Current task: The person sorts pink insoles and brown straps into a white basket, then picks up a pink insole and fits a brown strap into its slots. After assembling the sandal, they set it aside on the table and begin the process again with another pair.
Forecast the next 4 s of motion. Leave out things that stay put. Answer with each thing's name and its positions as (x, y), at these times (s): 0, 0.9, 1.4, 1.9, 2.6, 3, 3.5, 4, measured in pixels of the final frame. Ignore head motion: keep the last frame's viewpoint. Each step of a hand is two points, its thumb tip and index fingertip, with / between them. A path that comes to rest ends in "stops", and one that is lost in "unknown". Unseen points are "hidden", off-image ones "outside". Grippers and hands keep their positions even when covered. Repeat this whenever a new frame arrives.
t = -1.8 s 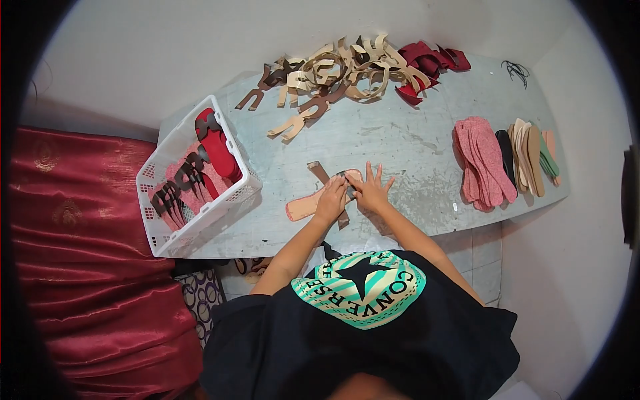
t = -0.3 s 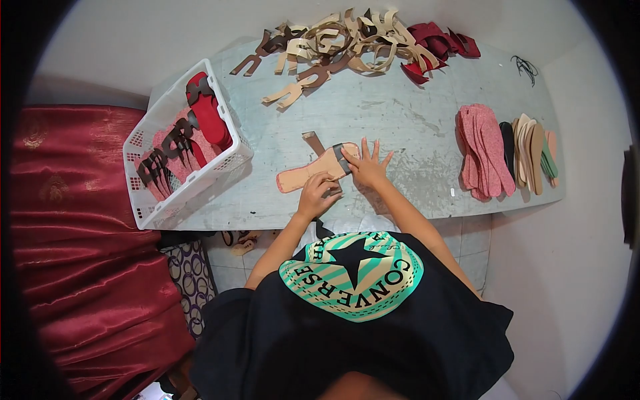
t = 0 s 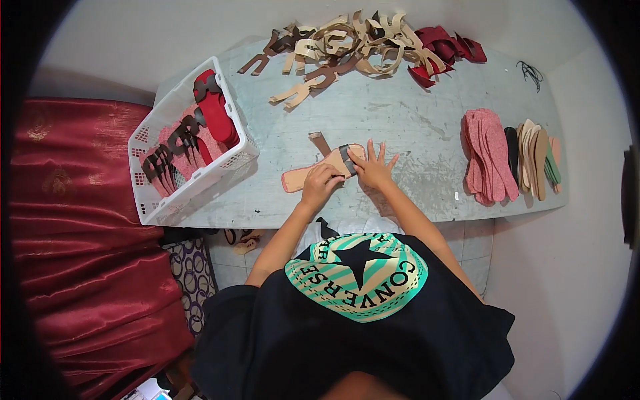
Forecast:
left hand: (342, 180)/(337, 176) (338, 164)/(333, 162) (338, 163)/(334, 162) (338, 163)/(333, 161) (339, 164)/(344, 156) (338, 163)/(340, 156) (340, 163)/(342, 156) (321, 146)/(314, 129)

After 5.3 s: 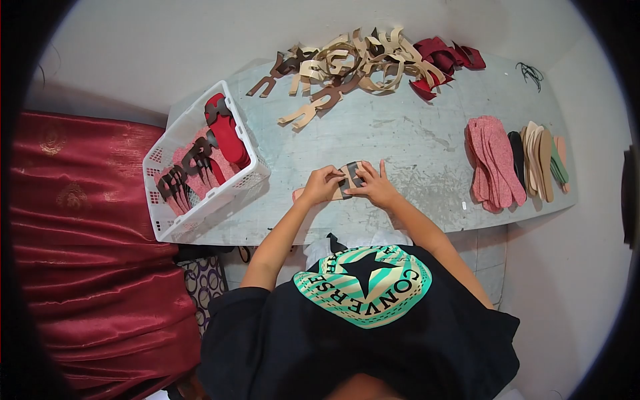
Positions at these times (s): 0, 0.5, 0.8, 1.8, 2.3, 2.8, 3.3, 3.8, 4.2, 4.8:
left hand: (342, 179)/(342, 177) (340, 185)/(341, 181) (341, 187)/(343, 182) (346, 201)/(345, 189) (353, 199)/(350, 183) (351, 196)/(354, 182) (351, 192)/(354, 179) (354, 194)/(355, 181) (351, 188)/(356, 176) (341, 182)/(340, 175)
right hand: (359, 192)/(347, 193) (360, 190)/(347, 193) (362, 188)/(348, 193) (363, 187)/(353, 181) (367, 185)/(353, 172) (363, 182)/(353, 173) (361, 178)/(352, 172) (362, 174)/(356, 167) (361, 174)/(356, 167) (356, 181)/(348, 170)

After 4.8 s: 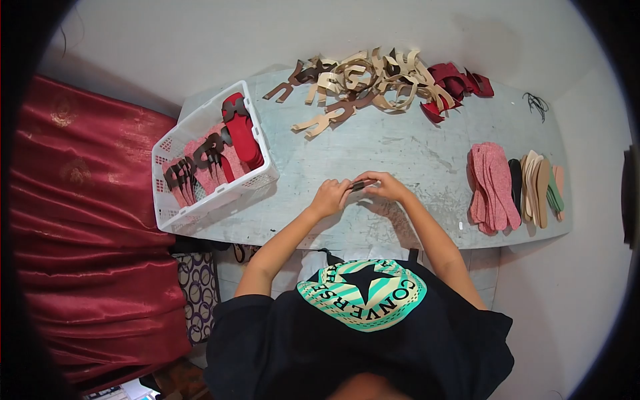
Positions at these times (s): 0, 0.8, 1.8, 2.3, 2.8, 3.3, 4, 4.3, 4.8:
pink insole with brown strap attached: (347, 192) (291, 223) (188, 211) (154, 185) (166, 190) (178, 192) (185, 191) stops
left hand: (348, 192)/(347, 186) (293, 212)/(293, 205) (177, 200)/(179, 192) (146, 174)/(146, 167) (159, 184)/(158, 177) (172, 186)/(164, 179) (175, 183)/(156, 159) (174, 183)/(156, 158) (173, 180)/(170, 158)
right hand: (363, 193)/(356, 181) (306, 203)/(294, 194) (182, 191)/(176, 186) (145, 164)/(141, 162) (158, 174)/(154, 173) (168, 176)/(163, 172) (180, 172)/(175, 159) (181, 182)/(168, 166) (180, 183)/(173, 161)

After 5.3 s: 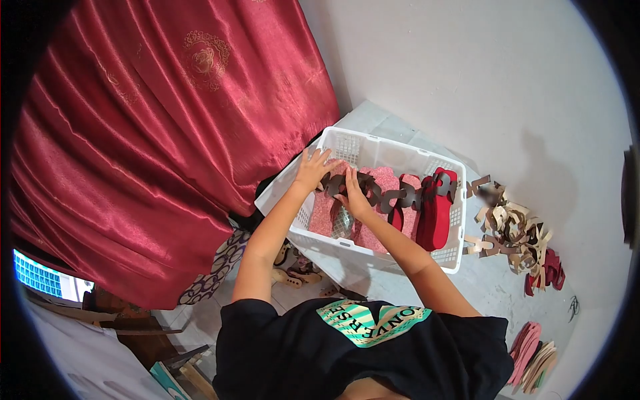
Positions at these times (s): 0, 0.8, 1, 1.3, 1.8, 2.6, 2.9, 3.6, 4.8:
left hand: (320, 188)/(342, 159) (415, 228)/(440, 208) (456, 265)/(476, 252) (477, 309)/(495, 304) (488, 348)/(501, 347) (508, 359)/(504, 361) (510, 364)/(506, 369) (515, 371)/(511, 375) (530, 352)/(521, 357)
right hand: (336, 196)/(350, 167) (436, 240)/(450, 223) (470, 276)/(485, 266) (485, 322)/(496, 317) (495, 361)/(500, 360) (507, 380)/(505, 381) (508, 377)/(511, 374) (510, 378)/(512, 377) (508, 385)/(507, 386)

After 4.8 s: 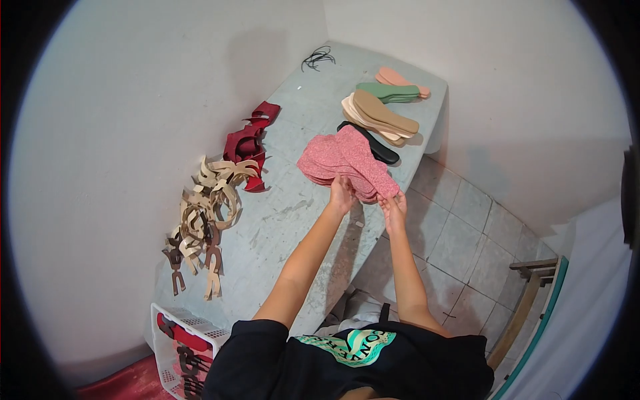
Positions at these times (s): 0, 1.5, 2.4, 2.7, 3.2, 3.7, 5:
pink speckled insole: (338, 172) (203, 302) (180, 303) (181, 304) (181, 304) (182, 303) (195, 308)
dark brown H-shaped strap: hidden hidden hidden hidden hidden (184, 262) (183, 290)
left hand: (334, 170)/(349, 173) (212, 310)/(208, 302) (188, 311)/(187, 303) (188, 310)/(186, 303) (187, 310)/(187, 303) (189, 309)/(189, 302) (202, 319)/(198, 306)
right hand: (388, 192)/(393, 186) (254, 294)/(258, 299) (233, 284)/(226, 278) (232, 280)/(222, 273) (207, 267)/(199, 261) (180, 241)/(179, 234) (219, 287)/(214, 285)

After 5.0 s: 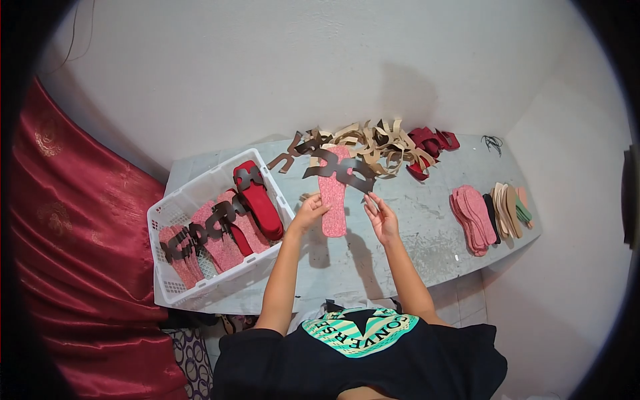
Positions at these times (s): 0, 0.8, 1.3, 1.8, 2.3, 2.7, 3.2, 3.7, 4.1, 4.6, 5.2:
pink speckled insole: (333, 192) (342, 244) (340, 255) (339, 256) (339, 258) (339, 259) (341, 258) (339, 261) stops
dark brown H-shaped strap: (339, 171) (342, 228) (339, 236) (338, 239) (339, 240) (338, 241) (341, 240) (345, 253) (346, 259) stops
left hand: (330, 205)/(333, 194) (339, 265)/(335, 236) (334, 255)/(338, 245) (328, 252)/(336, 248) (328, 252)/(334, 248) (327, 252)/(333, 247) (333, 251)/(335, 247) (343, 267)/(345, 262) (342, 275)/(344, 267) (339, 277)/(346, 265) (339, 279)/(346, 265)
right hand: (382, 200)/(372, 195) (378, 237)/(375, 228) (377, 244)/(375, 239) (376, 248)/(375, 245) (378, 250)/(376, 248) (377, 250)/(375, 247) (380, 253)/(377, 250) (393, 255)/(390, 251) (382, 275)/(383, 267) (374, 280)/(368, 274) (371, 273)/(369, 271)

